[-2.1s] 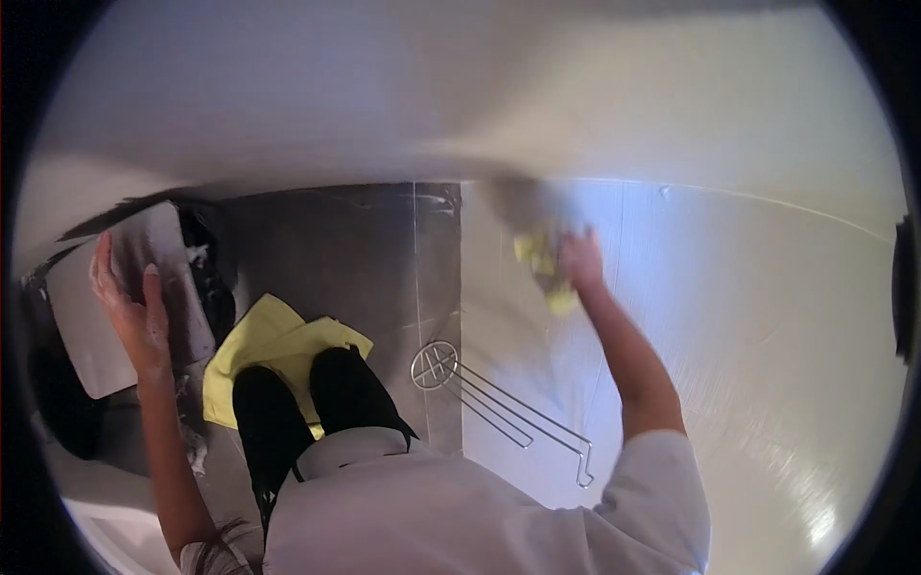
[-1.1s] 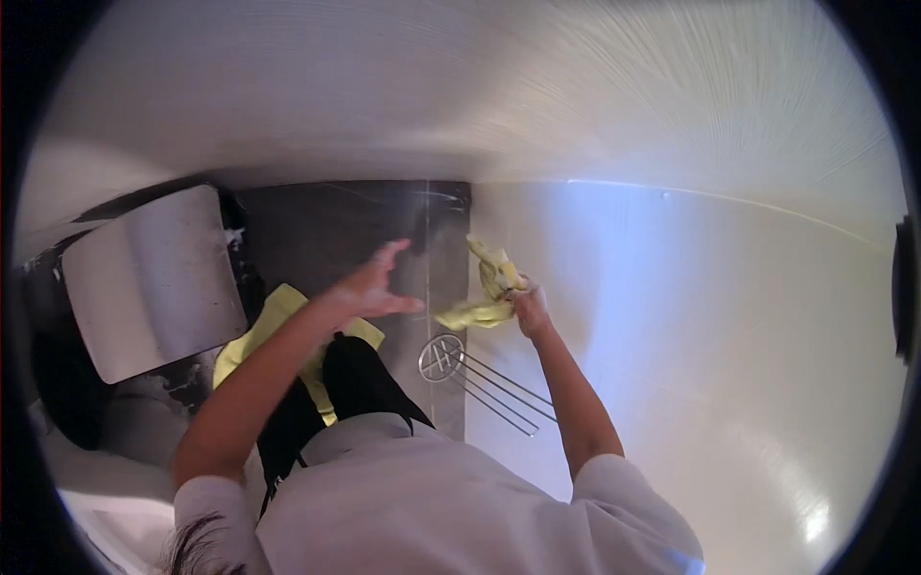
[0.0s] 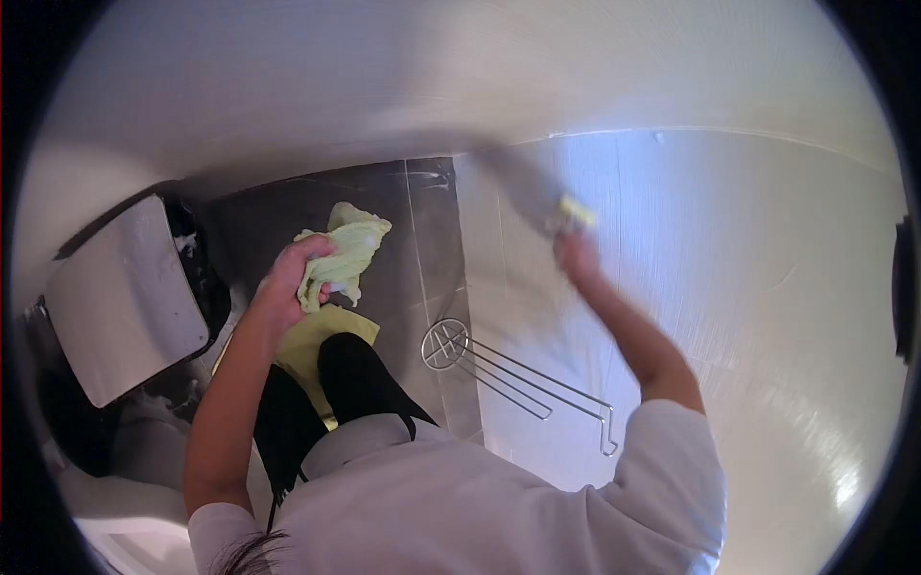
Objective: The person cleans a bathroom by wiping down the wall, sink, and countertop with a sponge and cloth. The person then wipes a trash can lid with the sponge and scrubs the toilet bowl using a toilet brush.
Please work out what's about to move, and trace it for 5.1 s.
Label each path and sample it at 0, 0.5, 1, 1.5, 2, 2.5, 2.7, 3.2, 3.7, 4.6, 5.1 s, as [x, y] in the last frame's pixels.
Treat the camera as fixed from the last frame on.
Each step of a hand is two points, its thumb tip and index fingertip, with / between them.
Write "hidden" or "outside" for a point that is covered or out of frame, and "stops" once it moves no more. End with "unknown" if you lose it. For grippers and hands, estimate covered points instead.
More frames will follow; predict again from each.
yellow-green cleaning cloth: [340, 254] [330, 261] [333, 266] [331, 266] [325, 259] [326, 265] [329, 269] [324, 312] [414, 246] [533, 312] [444, 428]
yellow and green sponge: [576, 214] [575, 265] [582, 230] [585, 288] [567, 289] [514, 269] [500, 263] [487, 301] [498, 237] [544, 333] hidden
chrome wire toilet paper stand: [515, 381] [515, 381] [515, 381] [515, 381] [515, 381] [515, 381] [515, 381] [515, 381] [515, 381] [515, 381] [512, 420]
left hand: [330, 244]/[335, 247] [311, 251]/[321, 254] [313, 258]/[318, 262] [307, 255]/[312, 262] [303, 254]/[316, 258] [308, 263]/[320, 265] [310, 274]/[322, 274] [297, 318]/[313, 307] [423, 251]/[390, 231] [514, 311]/[528, 282] [565, 481]/[567, 465]
right hand: [561, 249]/[556, 235] [549, 265]/[553, 242] [554, 251]/[559, 229] [559, 292]/[564, 269] [547, 303]/[547, 278] [502, 283]/[503, 275] [489, 280]/[489, 273] [470, 302]/[474, 291] [505, 245]/[490, 225] [538, 320]/[540, 318] [468, 425]/[459, 408]

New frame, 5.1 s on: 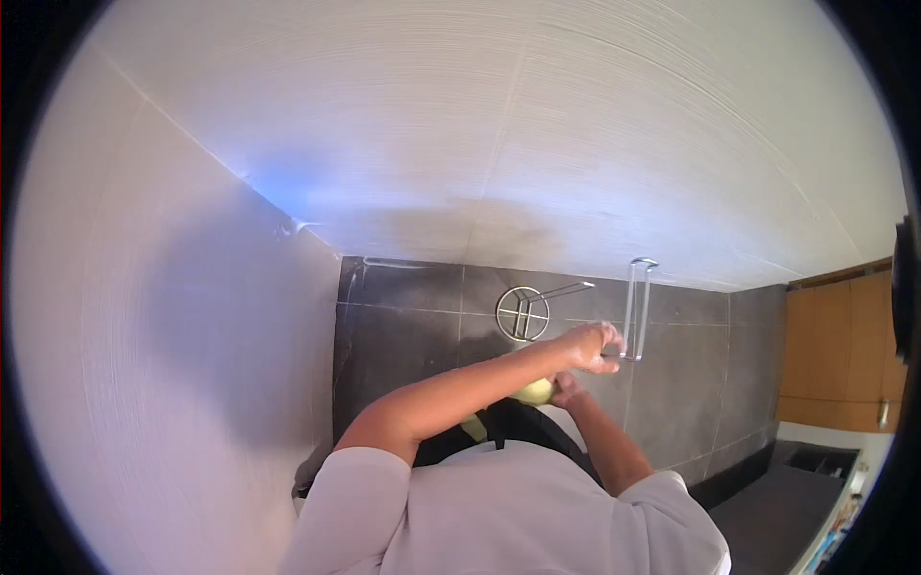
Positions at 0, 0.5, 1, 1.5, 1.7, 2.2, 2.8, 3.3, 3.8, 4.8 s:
yellow-green cleaning cloth: [534, 390] [657, 277] [477, 202] [674, 259] [748, 264] [566, 216] [630, 272] [618, 282] [558, 262] [847, 219]
chrome wire toilet paper stand: [578, 316] [470, 297] [382, 299] [363, 301] stops
left hand: [618, 367]/[621, 335] [497, 335]/[511, 333] [440, 340]/[448, 327] [547, 378]/[520, 364] [701, 161]/[722, 128] [759, 65]/[778, 66] [779, 92]/[784, 69] [771, 84]/[782, 65] [715, 18]/outside [843, 241]/[850, 222]
right hand: [547, 368]/[533, 362] [693, 285]/[682, 268] [516, 196]/[498, 174] [712, 244]/[701, 235] [769, 261]/[763, 253] [596, 219]/[574, 201] [653, 257]/[646, 246] [620, 272]/[613, 261] [596, 242]/[583, 230] [842, 237]/[844, 225]

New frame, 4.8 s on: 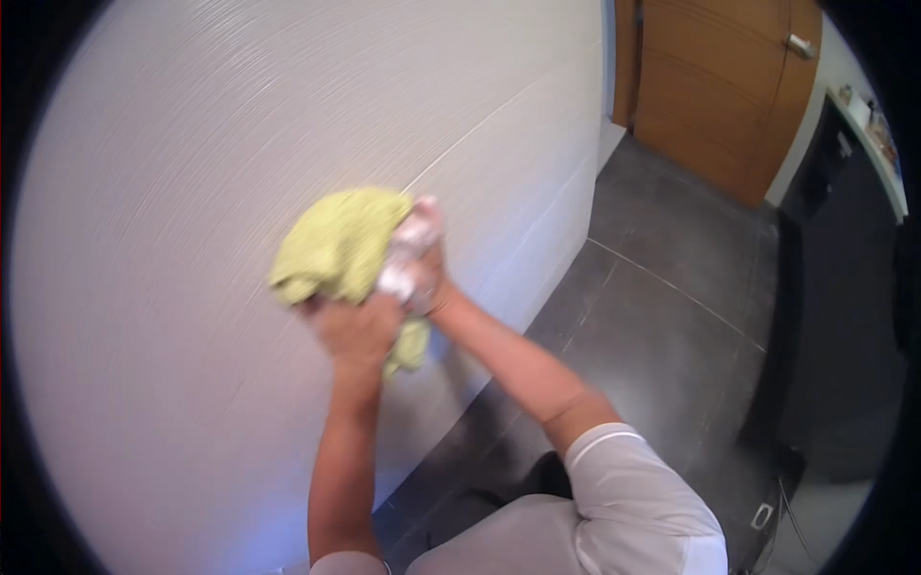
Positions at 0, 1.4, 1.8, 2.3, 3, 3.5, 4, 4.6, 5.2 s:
yellow-green cleaning cloth: [345, 252] hidden hidden outside [551, 359] [600, 568] [622, 419] outside hidden
yellow and green sponge: hidden outside hidden outside [631, 334] [644, 507] [761, 402] outside hidden

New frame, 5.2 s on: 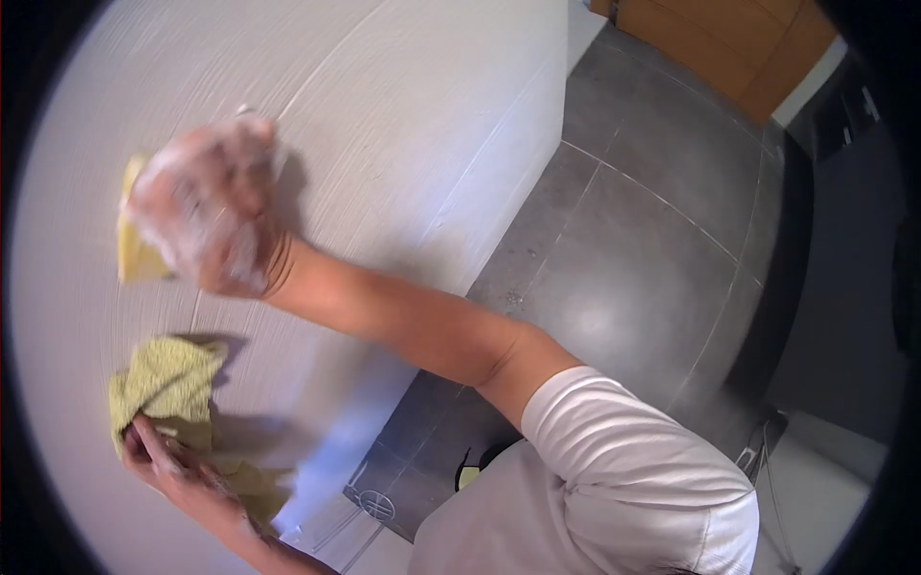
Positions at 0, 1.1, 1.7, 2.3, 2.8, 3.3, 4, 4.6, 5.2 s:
yellow-green cleaning cloth: [173, 400] [476, 164] [386, 400] [442, 335] [466, 292] [395, 320] [394, 300] [434, 293] [380, 338]
yellow and green sponge: [144, 230] [539, 106] [422, 359] [468, 306] [503, 239] [455, 235] [562, 39] [566, 71] [477, 287]
left hand: [168, 447]/[130, 412] [484, 186]/[487, 167] [390, 410]/[394, 398] [448, 351]/[448, 338] [468, 307]/[471, 293] [391, 332]/[368, 326] [408, 279]/[378, 263] [406, 275]/[374, 255] [368, 334]/[330, 312]
right hand: [159, 230]/[150, 207] [535, 104]/[542, 91] [414, 354]/[414, 353] [456, 319]/[453, 314] [507, 225]/[502, 225] [470, 231]/[468, 217] [559, 59]/[557, 56] [554, 83]/[556, 79] [467, 292]/[482, 282]

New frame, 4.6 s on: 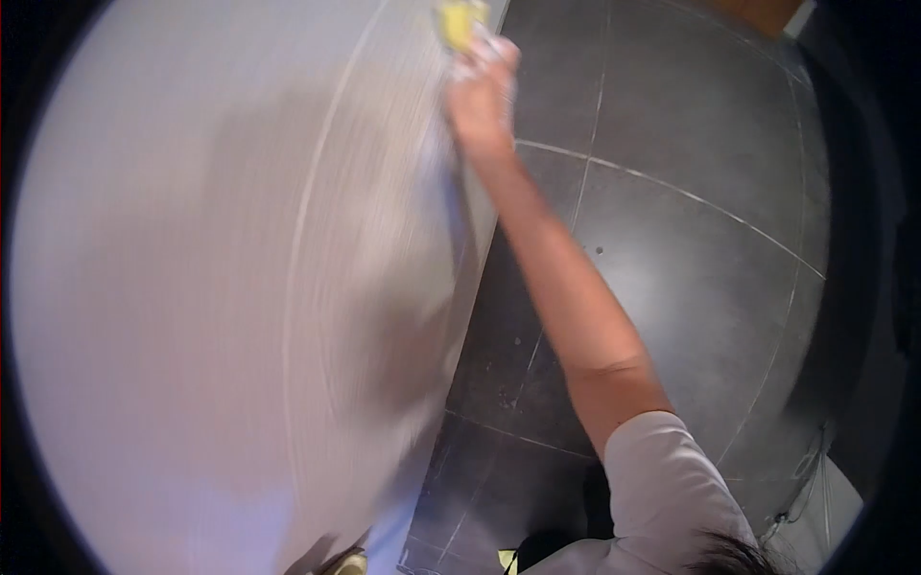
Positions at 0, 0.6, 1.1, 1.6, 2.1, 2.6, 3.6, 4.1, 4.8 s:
yellow-green cleaning cloth: [345, 565] outside outside outside hidden hidden hidden [886, 366] hidden
yellow and green sponge: [460, 24] [452, 394] [454, 375] hidden hidden hidden hidden hidden hidden
left hand: [299, 562]/[252, 552] outside outside unknown
right hand: [441, 62]/[446, 51] [441, 403]/[458, 386] [448, 364]/[442, 366] unknown

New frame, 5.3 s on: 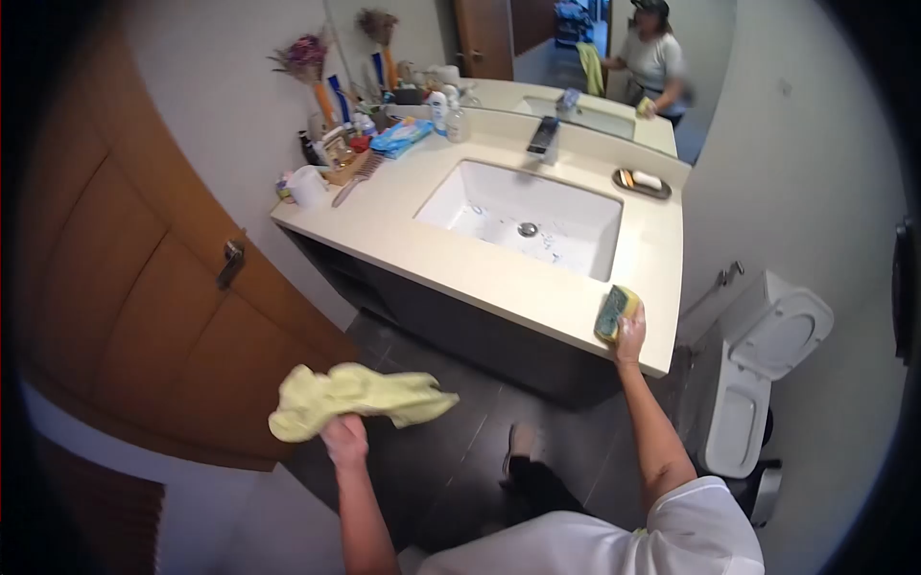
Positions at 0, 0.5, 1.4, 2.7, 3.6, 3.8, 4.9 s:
yellow-green cleaning cloth: [357, 398] [336, 181] [360, 236] [360, 222] [368, 247] [369, 225] [370, 233]
yellow and green sponge: [616, 313] [601, 285] [386, 183] [422, 155] [514, 146] [488, 164] [480, 247]
left hand: [334, 404]/[321, 383] [285, 161]/[305, 142] [350, 217]/[353, 224] [364, 217]/[364, 217] [378, 247]/[365, 238] [367, 214]/[368, 214] [368, 221]/[371, 228]
right hand: [624, 318]/[632, 298] [609, 290]/[606, 272] [389, 184]/[391, 185] [423, 154]/[426, 154] [508, 143]/[514, 146] [489, 166]/[490, 164] [484, 241]/[483, 241]

